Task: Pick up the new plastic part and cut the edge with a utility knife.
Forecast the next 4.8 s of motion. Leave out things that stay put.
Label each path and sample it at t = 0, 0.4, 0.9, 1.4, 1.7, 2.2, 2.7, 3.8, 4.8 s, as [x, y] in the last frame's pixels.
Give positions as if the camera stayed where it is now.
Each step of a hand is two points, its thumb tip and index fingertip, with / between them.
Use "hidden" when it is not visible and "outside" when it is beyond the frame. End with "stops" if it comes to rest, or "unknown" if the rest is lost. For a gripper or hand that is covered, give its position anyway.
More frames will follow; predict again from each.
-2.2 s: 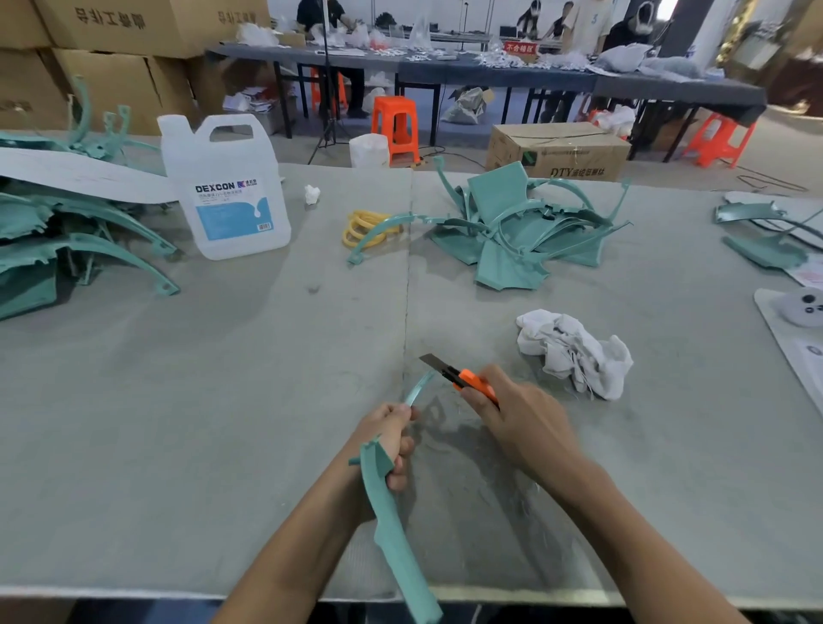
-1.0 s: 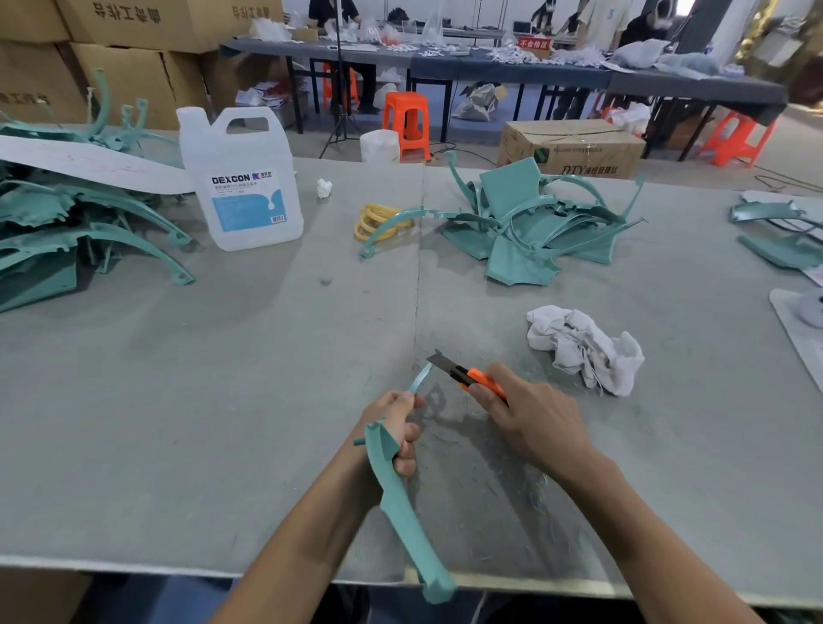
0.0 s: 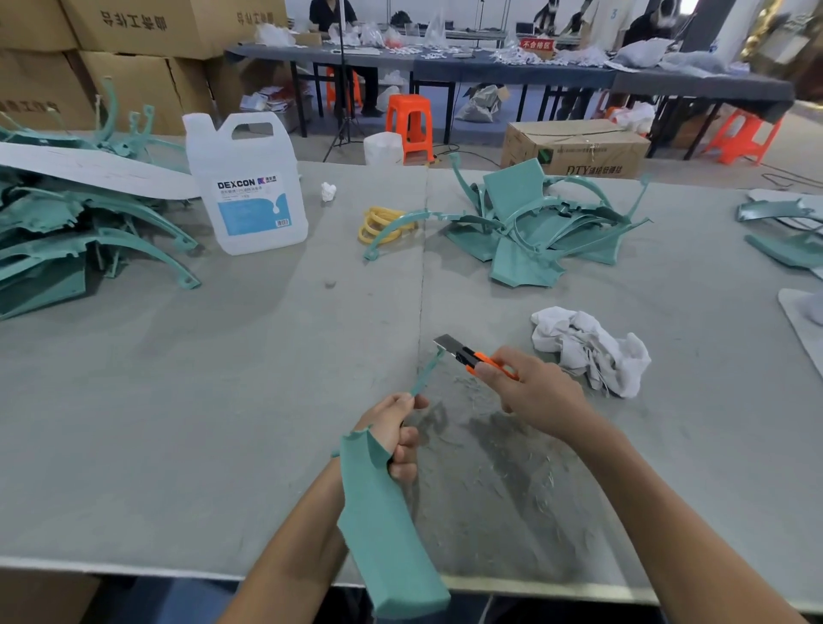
teal plastic part with curved arm: [377, 504] [357, 514] [385, 498] [391, 493] [392, 483] [396, 487] [397, 494] [419, 415] [410, 409]
orange utility knife: [484, 363] [489, 367] [477, 381] [468, 379] [482, 360] [464, 376] [464, 371] [512, 391] [499, 386]
left hand: [406, 396]/[422, 407] [412, 400]/[429, 411] [402, 398]/[419, 408] [406, 399]/[421, 410] [408, 401]/[423, 409] [408, 401]/[424, 410] [407, 399]/[424, 411] [334, 367]/[359, 374] [390, 398]/[374, 381]
right hand: [481, 360]/[497, 379] [484, 366]/[497, 380] [472, 391]/[471, 371] [463, 382]/[473, 372] [479, 364]/[483, 353] [458, 376]/[465, 361] [461, 372]/[465, 359] [458, 391]/[486, 403] [450, 390]/[465, 388]

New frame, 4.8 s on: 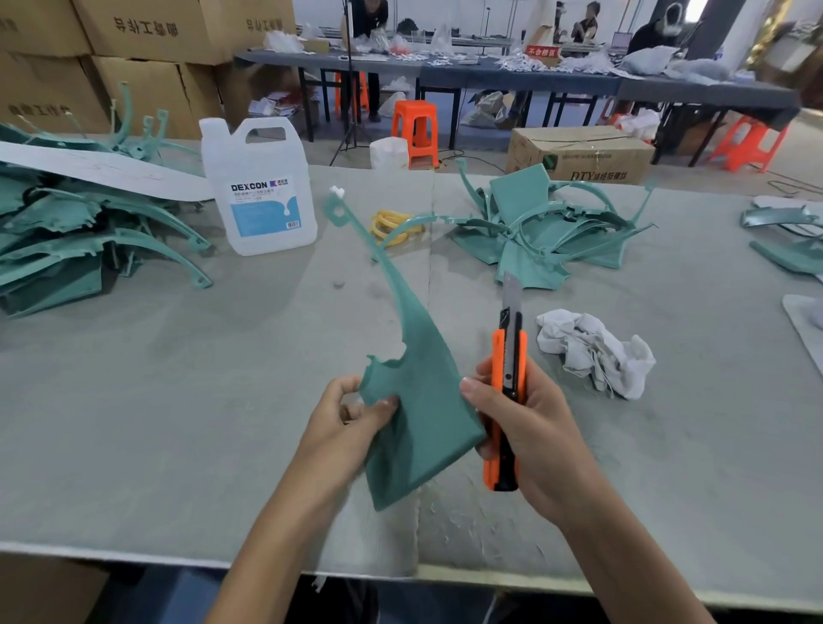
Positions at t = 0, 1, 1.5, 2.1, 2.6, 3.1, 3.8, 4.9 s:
teal plastic part with curved arm: [419, 405] [372, 424] [360, 413] [345, 398] [393, 403] [404, 375] [391, 332] [358, 298]
orange utility knife: [507, 383] [446, 422] [443, 316] [483, 356] [489, 380] [486, 369] [450, 366] [435, 302]
left hand: [399, 394]/[383, 379] [337, 347]/[368, 410] unknown
right hand: [458, 387]/[473, 384] [438, 425]/[451, 467] [422, 311]/[446, 350] [470, 339]/[465, 373] [437, 388]/[446, 358] [447, 348]/[446, 341] [442, 375]/[432, 397] [419, 310]/[427, 339]

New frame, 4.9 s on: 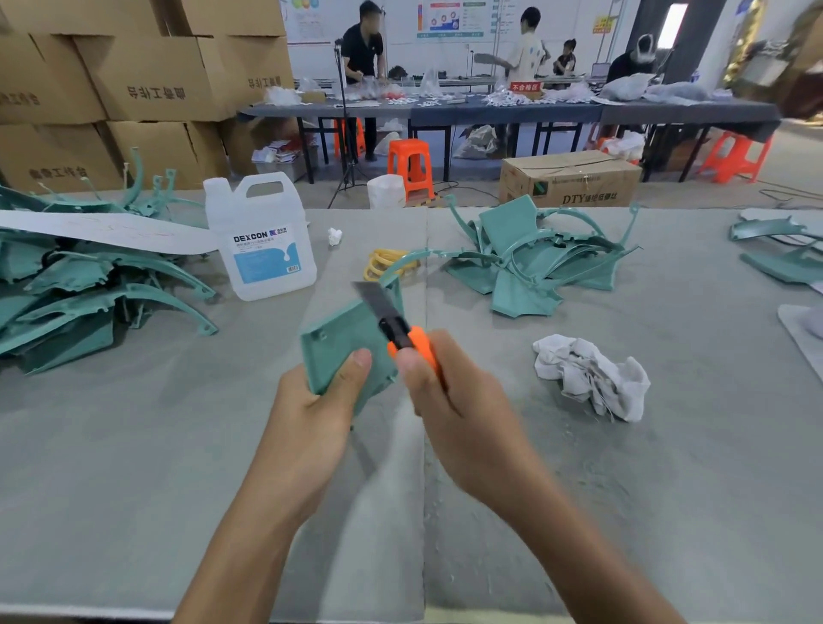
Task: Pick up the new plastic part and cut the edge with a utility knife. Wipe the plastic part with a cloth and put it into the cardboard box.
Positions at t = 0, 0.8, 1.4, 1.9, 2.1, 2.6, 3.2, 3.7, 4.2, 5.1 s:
teal plastic part with curved arm: [350, 344] [346, 362] [351, 355] [328, 354] [327, 353] [403, 363] [372, 375] [357, 299] [418, 368] [427, 419]
orange utility knife: [413, 350] [396, 359] [466, 300] [518, 455] stops
white cloth: [592, 376] [592, 376] [592, 376] [592, 376] [567, 358] [386, 256] [297, 295] [344, 308] hidden [500, 393]
left hand: [362, 348]/[385, 346] [370, 387]/[390, 362] [353, 399]/[373, 360] [322, 378]/[344, 341] [314, 379]/[321, 330] [384, 366]/[379, 311] [309, 316]/[398, 285] [363, 327]/[382, 270] [500, 502]/[477, 391] [394, 379]/[414, 359]
right hand: [405, 354]/[417, 379] [379, 367]/[410, 386] [456, 298]/[469, 331] [543, 386]/[552, 364] [569, 386]/[578, 369] [473, 285]/[447, 266] [408, 341]/[365, 287] [389, 393]/[372, 320] [462, 333]/[435, 347] [566, 348]/[531, 384]

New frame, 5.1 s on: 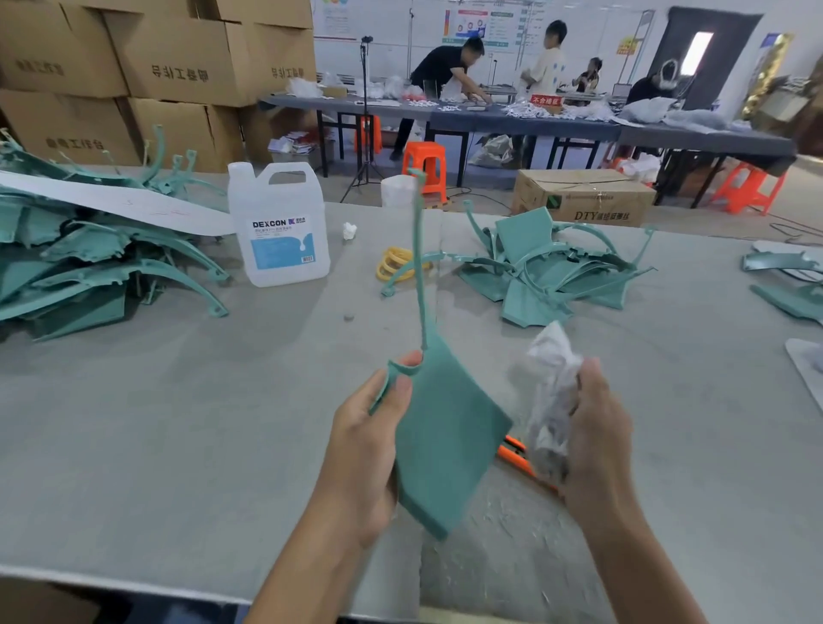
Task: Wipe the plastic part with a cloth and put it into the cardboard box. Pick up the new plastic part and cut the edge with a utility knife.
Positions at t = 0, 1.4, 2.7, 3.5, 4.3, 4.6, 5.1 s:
teal plastic part with curved arm: [440, 418] [398, 340] [411, 515] [379, 365] outside outside hidden
white cloth: [553, 392] [400, 399] [482, 273] [531, 373] hidden hidden [548, 382]
left hand: [410, 376]/[431, 358] [372, 370]/[393, 363] [386, 528]/[387, 436] [346, 352]/[337, 333] outside outside [185, 450]/[179, 452]
right hand: [581, 361]/[543, 393] [388, 476]/[366, 416] [519, 271]/[507, 240] [532, 388]/[551, 370] [310, 470]/[298, 459] [333, 460]/[321, 457] [432, 421]/[424, 415]

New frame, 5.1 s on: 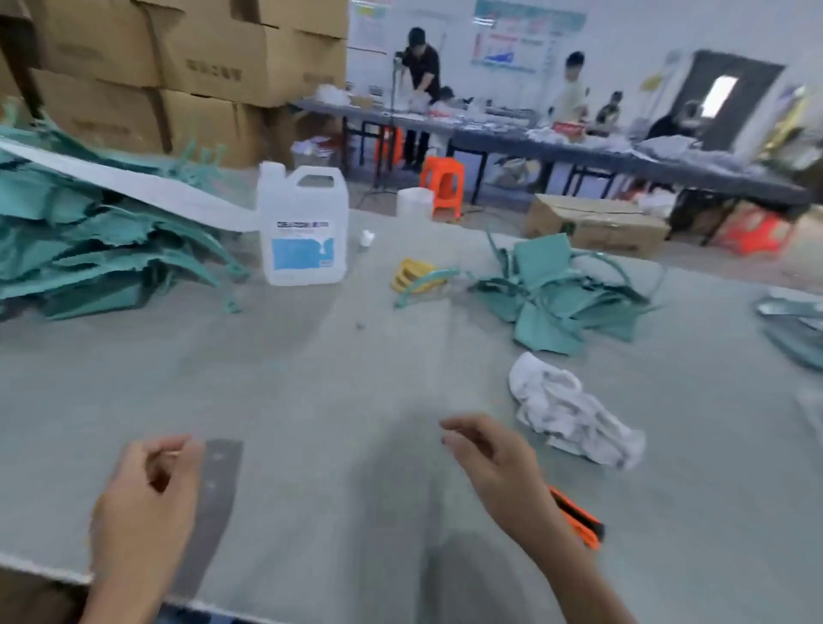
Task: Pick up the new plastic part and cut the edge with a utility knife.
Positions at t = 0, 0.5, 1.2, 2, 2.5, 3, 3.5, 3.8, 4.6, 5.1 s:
orange utility knife: [572, 515] [572, 515] [572, 515] [572, 515] [531, 476] [548, 472] [528, 471] [501, 459] [447, 435] [461, 362]
white cloth: [571, 412] [592, 398] [682, 408] stops
teal plastic part with curved arm: [541, 261] [541, 261] [552, 257] [520, 263] [393, 380] [411, 464] [387, 409] [403, 450] [404, 462] [398, 451]
left hand: [197, 443]/[190, 444] [400, 427]/[391, 423] [402, 426]/[400, 418] [408, 412]/[376, 360] [390, 378]/[373, 360] [431, 489]/[392, 404] [376, 437]/[378, 414] [408, 450]/[419, 451] [414, 471]/[406, 496] [404, 474]/[412, 455]
right hand: [447, 439]/[439, 432] [570, 410]/[559, 397] [557, 318]/[559, 327] [648, 318]/[647, 360] [539, 487]/[539, 479] [543, 506]/[559, 478] [525, 504]/[527, 481] [507, 498]/[494, 468] [458, 451]/[446, 427] [462, 362]/[463, 373]

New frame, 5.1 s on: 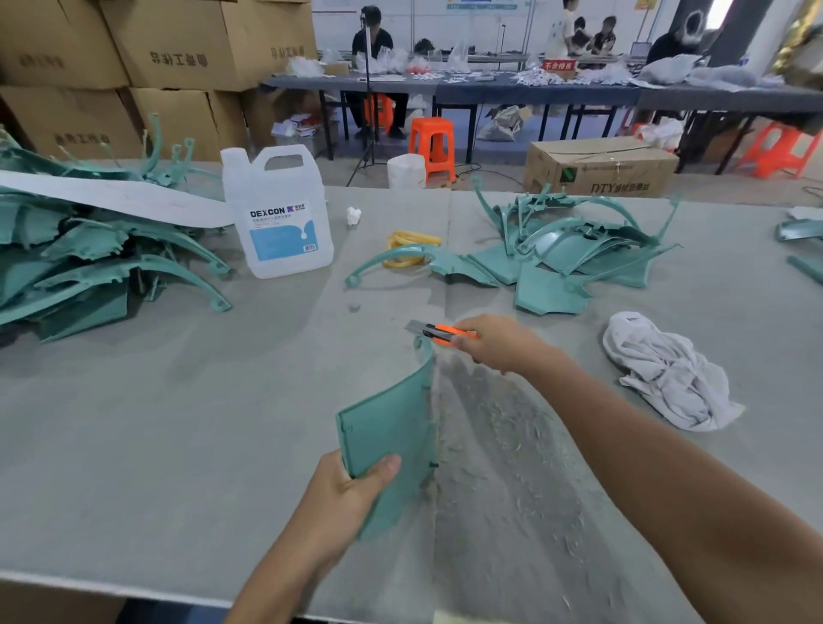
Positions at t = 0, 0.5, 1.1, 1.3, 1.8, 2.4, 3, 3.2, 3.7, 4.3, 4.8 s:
orange utility knife: [453, 335] [472, 317] [417, 368] [396, 392] [444, 346] [451, 330] [499, 363] [510, 354] [484, 328] [454, 369] [470, 350]
teal plastic part with curved arm: [390, 437] [387, 433] [392, 439] [395, 442] [391, 436] [380, 432] [426, 455] [434, 451] [416, 454] [428, 499] [441, 454]
left hand: [399, 459]/[407, 438] [398, 456]/[404, 433] [402, 456]/[411, 452] [402, 454]/[413, 447] [401, 454]/[411, 439] [396, 456]/[397, 437] [443, 496]/[435, 450] [466, 521]/[367, 413] [400, 457]/[406, 402] [424, 436]/[416, 418] [431, 403]/[431, 397]
right hand: [455, 334]/[458, 345] [475, 317]/[477, 322] [421, 357]/[395, 349] [413, 372]/[417, 387] [447, 343]/[430, 345] [458, 329]/[452, 334] [455, 350]/[478, 352] [463, 350]/[491, 349] [469, 355]/[487, 361] [457, 397]/[469, 394] [472, 357]/[479, 372]

